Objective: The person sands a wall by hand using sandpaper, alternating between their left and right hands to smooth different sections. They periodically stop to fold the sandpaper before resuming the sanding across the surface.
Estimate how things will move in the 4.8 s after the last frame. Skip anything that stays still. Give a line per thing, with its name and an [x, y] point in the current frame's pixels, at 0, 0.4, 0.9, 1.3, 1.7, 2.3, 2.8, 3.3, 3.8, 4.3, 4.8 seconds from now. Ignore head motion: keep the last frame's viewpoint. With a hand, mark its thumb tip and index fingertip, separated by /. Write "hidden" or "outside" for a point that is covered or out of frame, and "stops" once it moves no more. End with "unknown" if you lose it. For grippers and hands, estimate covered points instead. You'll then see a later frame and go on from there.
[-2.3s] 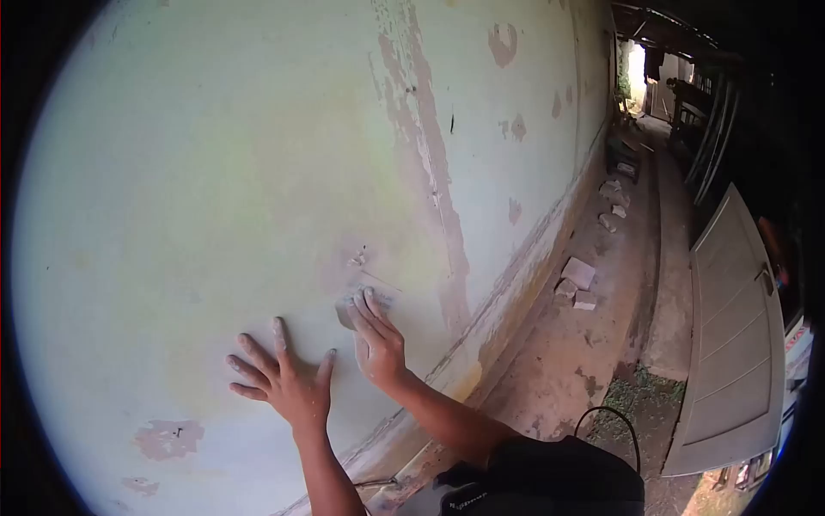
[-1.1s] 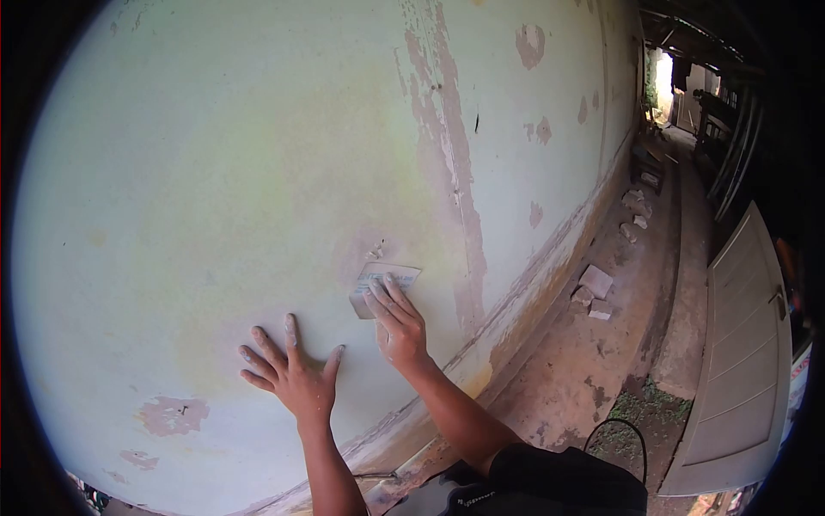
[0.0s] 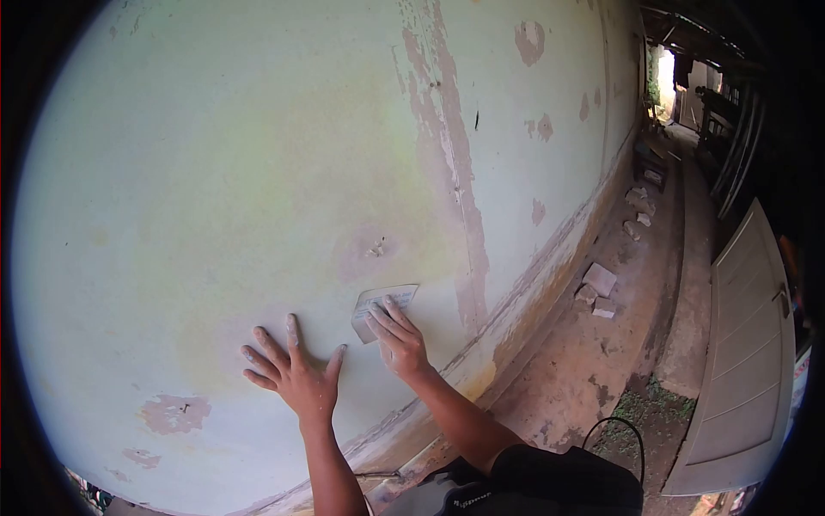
folded gray sandpaper: [383, 310] [412, 284] [412, 285] [470, 247] [417, 274] [413, 272] [422, 264] [468, 259] [412, 285] [391, 302] [381, 292]
left hand: [338, 350]/[285, 319] [350, 352]/[291, 324] [355, 351]/[293, 324] [354, 353]/[294, 326] [305, 341]/[258, 325] [295, 335]/[263, 321] [295, 336]/[266, 321] [291, 325]/[297, 283] unknown
right hand: [383, 327]/[373, 309] [398, 310]/[395, 291] [403, 311]/[400, 289] [464, 258]/[465, 250] [393, 302]/[403, 274] [396, 293]/[399, 269] [412, 280]/[419, 256] [458, 261]/[468, 242] [395, 306]/[396, 282] [382, 321]/[368, 300] [368, 313]/[359, 286]

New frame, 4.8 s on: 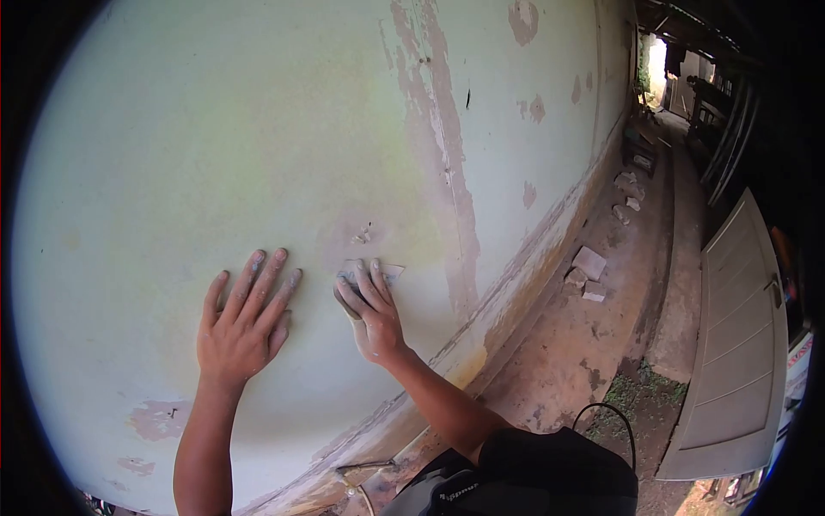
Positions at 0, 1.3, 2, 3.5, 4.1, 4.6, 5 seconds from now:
folded gray sandpaper: [369, 280] [423, 240] [419, 270] [379, 277] [401, 270] [318, 296] [277, 302]
left hand: [279, 312]/[293, 272] [256, 335]/[265, 298] [214, 378]/[216, 352] [202, 360]/[200, 333] [203, 361]/[202, 334] [203, 361]/[202, 339] [207, 363]/[204, 344]
right hand: [356, 303]/[346, 275] [408, 256]/[409, 232] [404, 278]/[417, 258] [366, 295]/[369, 270] [386, 284]/[391, 263] [310, 319]/[308, 292] [284, 323]/[280, 293]

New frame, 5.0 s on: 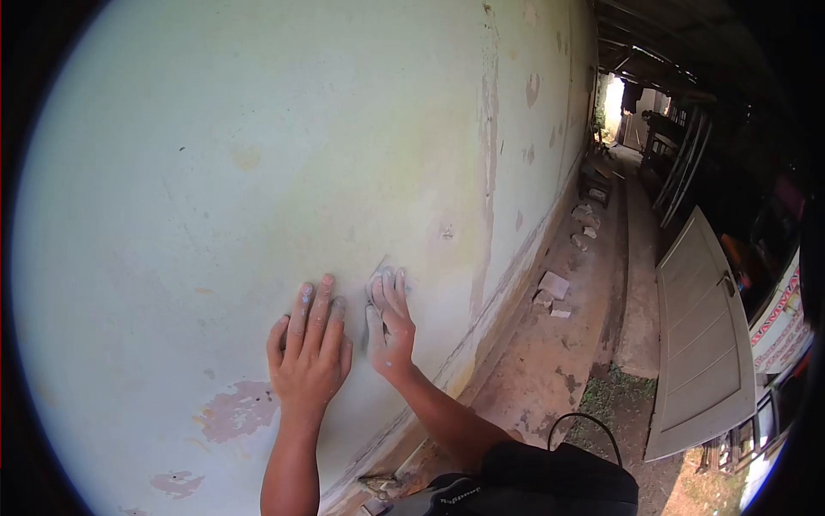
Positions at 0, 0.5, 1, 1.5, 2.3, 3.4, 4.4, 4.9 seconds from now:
folded gray sandpaper: [384, 280] [388, 279] [378, 287] [407, 273] [425, 258] [438, 253] [409, 197] [391, 245]
left hand: [328, 330]/[334, 308] [329, 332]/[334, 315] [330, 333]/[331, 322] [328, 335]/[330, 331] [330, 337]/[331, 336] [301, 357]/[315, 322] [306, 356]/[318, 328] [285, 304]/[292, 256]
right hand: [388, 298]/[389, 272] [385, 304]/[383, 277] [377, 313]/[382, 285] [401, 298]/[406, 275] [419, 279]/[423, 258] [429, 273]/[431, 255] [381, 233]/[392, 188] [374, 272]/[370, 233]

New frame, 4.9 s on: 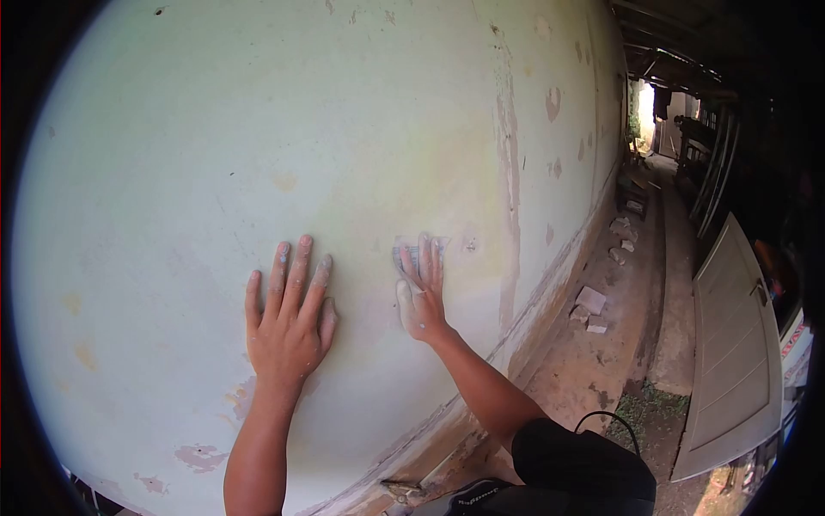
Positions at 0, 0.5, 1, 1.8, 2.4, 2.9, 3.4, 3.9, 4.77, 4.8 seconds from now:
folded gray sandpaper: [416, 255] [410, 283] [388, 281] [451, 292] [459, 287] [485, 289] [484, 291] [462, 311] [500, 288] [495, 287]
left hand: [317, 302]/[324, 261] [318, 305]/[323, 268] [289, 329]/[287, 291] [309, 383]/[319, 370] [317, 382]/[327, 372] [339, 382]/[343, 374] [388, 345]/[407, 316] [388, 329]/[391, 303] [388, 341]/[388, 317] [388, 341]/[388, 318]
right hand: [400, 280]/[397, 245] [393, 312]/[387, 279] [378, 315]/[368, 279] [438, 300]/[453, 278] [450, 291]/[460, 274] [476, 287]/[485, 274] [476, 288]/[483, 280] [444, 316]/[453, 295] [491, 283]/[497, 276] [490, 283]/[495, 274]

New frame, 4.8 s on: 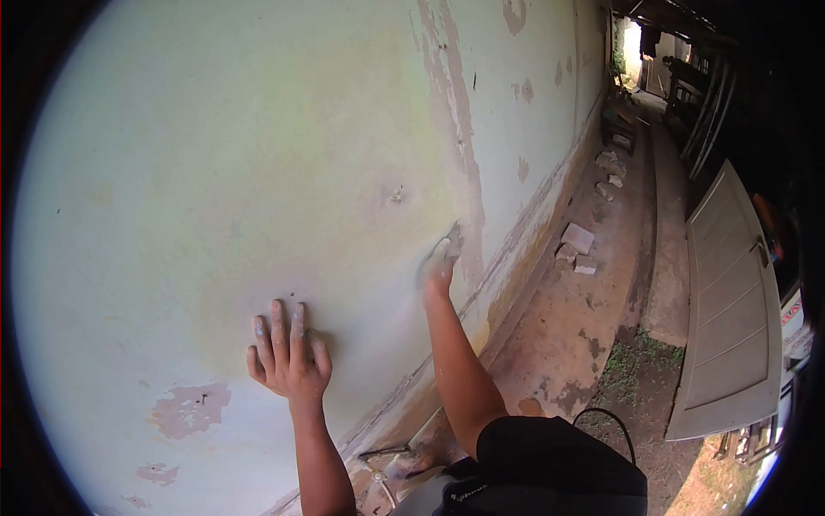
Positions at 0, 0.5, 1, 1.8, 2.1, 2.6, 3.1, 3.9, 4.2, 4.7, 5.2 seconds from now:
folded gray sandpaper: [451, 240] [461, 246] [456, 238] [399, 268] [443, 248] [418, 268] [405, 284] [452, 240] [415, 268] [454, 245] [463, 242]
left hand: [302, 334]/[296, 307] [301, 337]/[296, 308] [303, 337]/[297, 308] [308, 338]/[300, 310] [309, 341]/[303, 312] [334, 349]/[313, 310] [337, 348]/[319, 312] [342, 348]/[313, 314] stops
right hand: [444, 236]/[452, 223] [452, 246]/[458, 233] [447, 245]/[452, 229] [382, 290]/[385, 265] [431, 258]/[436, 238] [405, 285]/[404, 264] [396, 300]/[399, 279] [436, 245]/[450, 224] [393, 282]/[407, 253] [445, 247]/[452, 230] [457, 243]/[462, 228]

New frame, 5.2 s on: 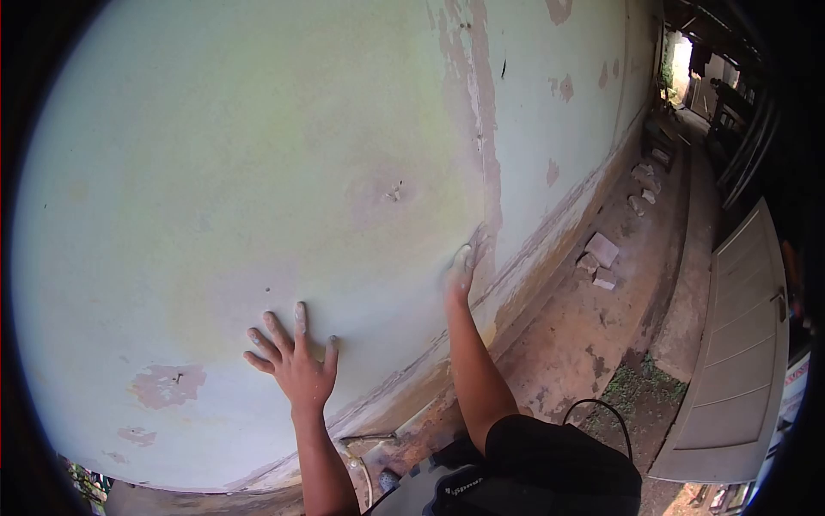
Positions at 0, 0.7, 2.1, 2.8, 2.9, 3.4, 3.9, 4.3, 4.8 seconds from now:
folded gray sandpaper: [474, 244] [444, 242] [407, 264] [483, 221] [474, 220] [472, 228] [362, 288] [318, 316] [367, 286]
left hand: [328, 341]/[295, 307] [328, 340]/[294, 305] [332, 338]/[294, 304] [335, 340]/[296, 305] [335, 339]/[297, 305] [308, 352]/[259, 326] [292, 376]/[265, 345] [288, 389]/[261, 359] [296, 392]/[270, 354]
right hand: [467, 244]/[476, 228] [422, 252]/[435, 224] [394, 288]/[384, 265] [465, 225]/[472, 204] [465, 225]/[472, 206] [465, 232]/[473, 210] [342, 310]/[349, 279] [299, 338]/[314, 303] [349, 298]/[367, 269]

